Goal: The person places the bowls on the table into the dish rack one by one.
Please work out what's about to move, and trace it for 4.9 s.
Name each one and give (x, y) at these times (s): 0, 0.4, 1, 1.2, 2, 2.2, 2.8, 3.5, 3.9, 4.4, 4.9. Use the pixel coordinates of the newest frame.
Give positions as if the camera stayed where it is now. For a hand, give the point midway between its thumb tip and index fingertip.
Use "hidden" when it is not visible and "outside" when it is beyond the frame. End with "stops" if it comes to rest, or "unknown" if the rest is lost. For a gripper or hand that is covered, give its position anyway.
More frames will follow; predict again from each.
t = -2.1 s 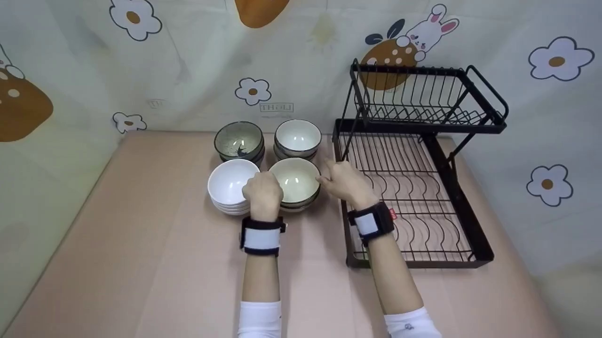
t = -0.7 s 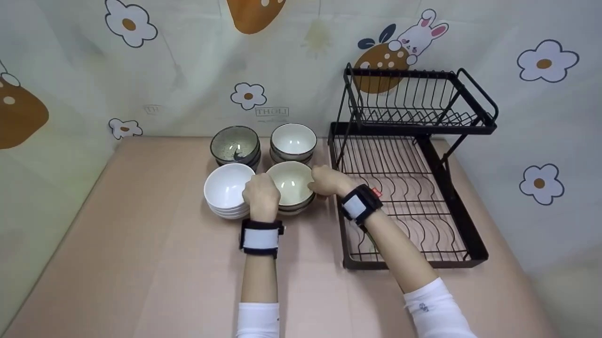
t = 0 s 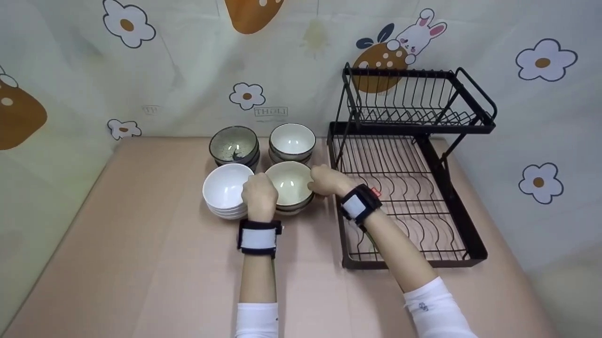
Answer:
cream bowl with dark rim: (289, 184) (289, 184) (290, 182) (291, 180) (311, 173) (316, 174) (332, 174) (343, 174) (353, 174) (363, 174) (381, 172)
left hand: (260, 186) (259, 186) (259, 184) (260, 184) (281, 180) (285, 180) (301, 178) (315, 181) (323, 181) (336, 187) (342, 192)
right hand: (309, 189) (310, 189) (311, 188) (312, 184) (333, 174) (337, 173) (352, 173) (368, 167) (372, 171) (379, 171) (400, 167)

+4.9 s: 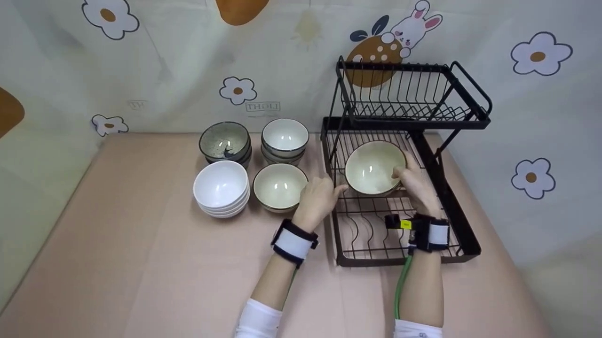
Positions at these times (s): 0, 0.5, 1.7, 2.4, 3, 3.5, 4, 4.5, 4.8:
cream bowl with dark rim: (375, 168) (383, 164) (373, 150) (358, 143) (352, 142) stops
right hand: (394, 164) (402, 160) (376, 140) (347, 145) (333, 146) stops

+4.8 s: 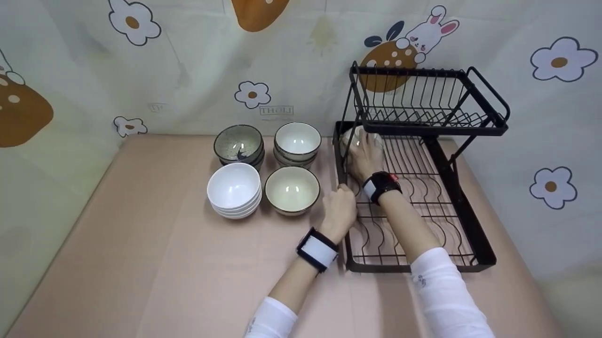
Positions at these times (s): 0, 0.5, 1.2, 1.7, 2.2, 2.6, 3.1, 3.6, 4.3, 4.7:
cream bowl with dark rim: (292, 190) (292, 190) (292, 190) (292, 190) (292, 190) (292, 190) (294, 190) (297, 194) (298, 193) (309, 187)
left hand: (343, 197) (343, 198) (343, 197) (339, 202) (286, 186) (270, 195) (273, 195) (272, 197) (273, 198) (282, 195)
right hand: (344, 149) (348, 152) (349, 177) (343, 184) (324, 177) (314, 182) (310, 190) (314, 186) (316, 187) (328, 179)

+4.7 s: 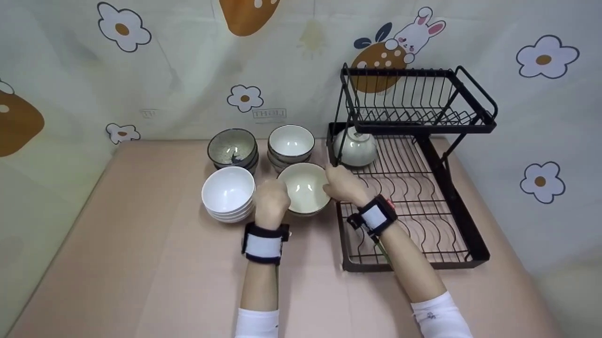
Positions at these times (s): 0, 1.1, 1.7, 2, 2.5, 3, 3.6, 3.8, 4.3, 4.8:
cream bowl with dark rim: (304, 189) (330, 175) (338, 175) (349, 176) (361, 178) (390, 174) (397, 174) (398, 173) (400, 161) (402, 148)
left hand: (277, 198) (298, 181) (308, 178) (319, 182) (333, 184) (340, 198) (337, 206) stops
right hand: (322, 180) (351, 174) (361, 175) (367, 168) (377, 168) (404, 162) (409, 162) (409, 161) (404, 145) (388, 142)

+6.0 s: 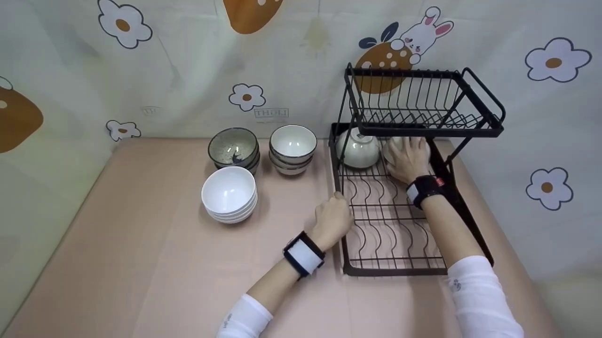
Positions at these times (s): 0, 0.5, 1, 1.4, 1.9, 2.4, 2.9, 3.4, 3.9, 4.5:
left hand: (338, 206) (338, 207) (338, 208) (339, 209) (339, 210) (337, 216) (338, 221) (310, 189) (279, 153) (276, 152)
right hand: (385, 153) (385, 148) (387, 152) (373, 166) (347, 189) (339, 195) (338, 201) stops

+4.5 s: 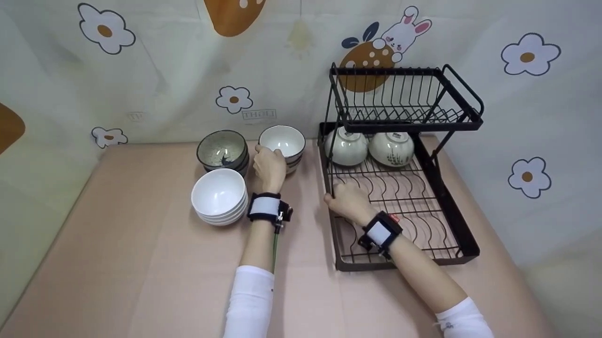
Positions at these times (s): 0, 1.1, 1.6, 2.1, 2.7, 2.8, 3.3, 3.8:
pale blue-white bowl with dark rim: (281, 143) (295, 148) (303, 158) (322, 170) (339, 170) (343, 170) (363, 162) (363, 170)
left hand: (265, 152) (272, 155) (279, 160) (297, 166) (317, 174) (321, 174) (333, 211) (332, 203)
right hand: (326, 198) (326, 199) (330, 176) (330, 169) (352, 170) (356, 166) (378, 156) (374, 159)

